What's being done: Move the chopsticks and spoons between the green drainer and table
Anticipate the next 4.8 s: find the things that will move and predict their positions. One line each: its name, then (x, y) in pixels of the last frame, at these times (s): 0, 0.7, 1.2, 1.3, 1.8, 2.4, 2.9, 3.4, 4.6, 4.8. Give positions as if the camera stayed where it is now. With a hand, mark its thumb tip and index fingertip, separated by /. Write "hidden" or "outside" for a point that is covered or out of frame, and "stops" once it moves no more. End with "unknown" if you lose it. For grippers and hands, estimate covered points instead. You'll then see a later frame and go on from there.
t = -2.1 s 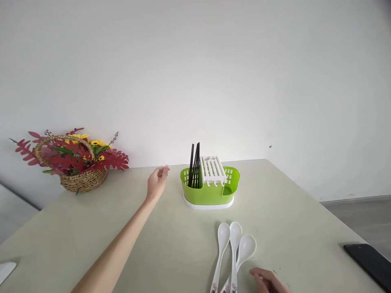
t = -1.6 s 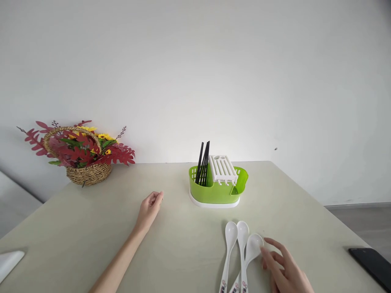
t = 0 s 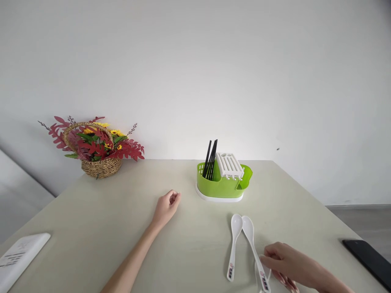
white soup spoon: (261, 285) outside outside outside (229, 182) (212, 169) (208, 170) (202, 169) (203, 167) (203, 167)
white soup spoon: (255, 251) (255, 251) (235, 249) stops
white soup spoon: (233, 245) (233, 245) (232, 236) stops
left hand: (182, 194)/(176, 204) (199, 211)/(195, 219) (229, 247)/(219, 242) (228, 249)/(219, 241) (227, 255)/(220, 238) (217, 230)/(216, 232) (209, 217)/(208, 224) stops
right hand: (263, 266)/(280, 273) (251, 273)/(264, 279) (233, 269)/(244, 275) (232, 268)/(244, 273) (246, 166)/(256, 181) (222, 156)/(228, 161) (212, 161)/(218, 167) (202, 167)/(206, 171) (262, 241)/(265, 244) (254, 239)/(258, 244)

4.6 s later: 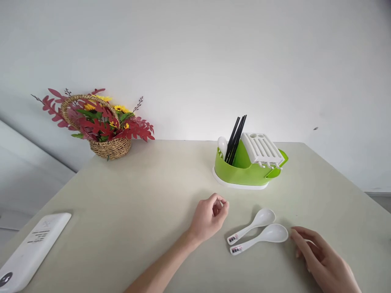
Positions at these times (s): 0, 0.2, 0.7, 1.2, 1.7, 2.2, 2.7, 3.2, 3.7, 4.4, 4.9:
white soup spoon: (260, 238) (260, 238) (262, 246) (269, 239) (275, 205) (298, 161) (253, 151) (238, 162) (226, 162) (223, 155) (223, 155)
left hand: (229, 205)/(226, 211) (230, 206)/(227, 212) (231, 206)/(228, 212) (231, 208)/(228, 213) (231, 209)/(228, 214) (231, 210)/(228, 214) (231, 211)/(228, 214) (231, 210)/(228, 213) (230, 211)/(227, 214) (231, 211)/(228, 214) (237, 219)/(231, 221)
right hand: (292, 233)/(292, 234) (281, 230)/(282, 232) (283, 231)/(278, 236) (292, 230)/(284, 237) (306, 207)/(299, 210) (337, 170)/(334, 160) (276, 152)/(272, 150) (247, 160)/(243, 162) (231, 158)/(229, 161) (231, 165)/(231, 164) (290, 203)/(290, 202)

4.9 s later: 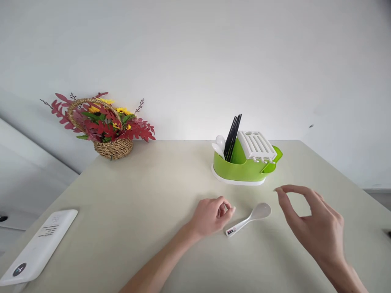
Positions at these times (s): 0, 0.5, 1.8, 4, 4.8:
white soup spoon: (249, 219) (252, 218) (270, 152) (231, 157) (231, 157)
left hand: (235, 212)/(230, 214) (241, 228)/(233, 224) (216, 188)/(219, 203) (230, 197)/(224, 209) (231, 197)/(225, 210)
right hand: (282, 194)/(282, 193) (268, 216)/(265, 211) (289, 157)/(278, 150) unknown

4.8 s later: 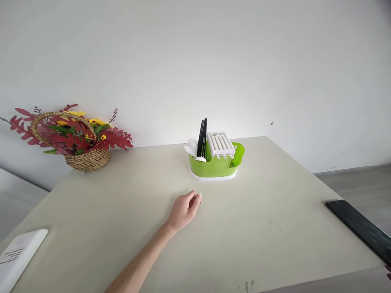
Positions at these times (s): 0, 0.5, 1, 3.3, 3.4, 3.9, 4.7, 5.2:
black smartphone: (360, 228) (360, 228) (360, 228) hidden (355, 225) (315, 197) (311, 201) (306, 209)

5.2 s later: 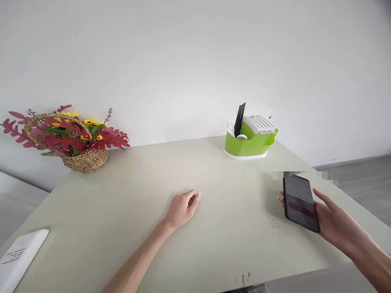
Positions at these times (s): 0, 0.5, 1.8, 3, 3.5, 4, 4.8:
black smartphone: (301, 203) (289, 213) (284, 213) (335, 207) (339, 207) (343, 207) (312, 197)
right hand: (307, 189)/(285, 192) (286, 193)/(272, 198) (287, 196)/(270, 198) (332, 186)/(325, 195) unknown

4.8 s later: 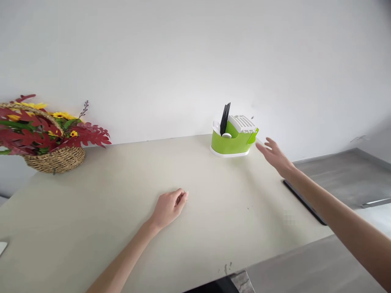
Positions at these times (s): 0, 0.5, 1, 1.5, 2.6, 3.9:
green utensil drainer: (233, 139) (229, 138) (214, 144) (185, 161) (178, 167) (178, 167)
left hand: (188, 194)/(183, 204) (185, 197)/(182, 208) (185, 199)/(183, 209) (185, 200)/(184, 209) (185, 199)/(182, 209) (153, 122)/(144, 120)
right hand: (258, 145)/(266, 137) (242, 137)/(248, 130) (221, 157)/(227, 147) (192, 178)/(192, 169) (198, 181)/(194, 165) (205, 176)/(202, 174)

